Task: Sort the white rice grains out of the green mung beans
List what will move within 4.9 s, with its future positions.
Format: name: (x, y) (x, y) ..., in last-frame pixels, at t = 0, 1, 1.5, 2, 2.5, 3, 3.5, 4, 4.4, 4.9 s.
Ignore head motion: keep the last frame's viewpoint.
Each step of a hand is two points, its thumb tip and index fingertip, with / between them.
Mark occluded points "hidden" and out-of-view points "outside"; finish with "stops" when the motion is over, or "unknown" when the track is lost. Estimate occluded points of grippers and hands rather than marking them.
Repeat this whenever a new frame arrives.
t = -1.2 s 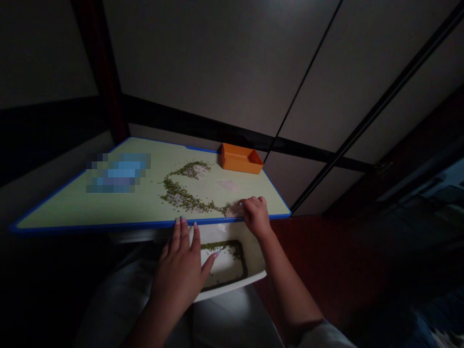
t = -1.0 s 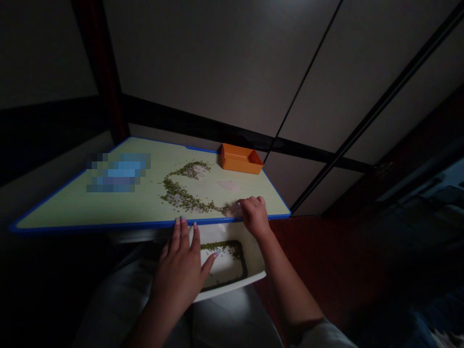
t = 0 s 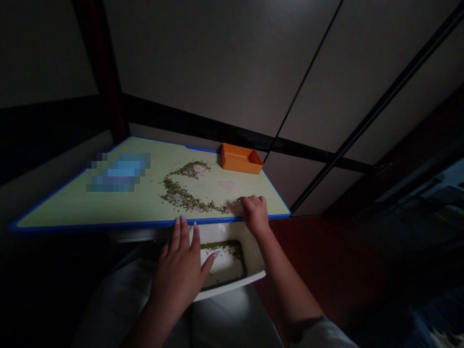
right hand: (244, 204)/(238, 202) (246, 206)/(240, 206) (245, 205)/(239, 205) (245, 205)/(238, 205) (244, 204)/(239, 202) (245, 203)/(239, 202) (245, 202)/(240, 200) (248, 200)/(245, 199) stops

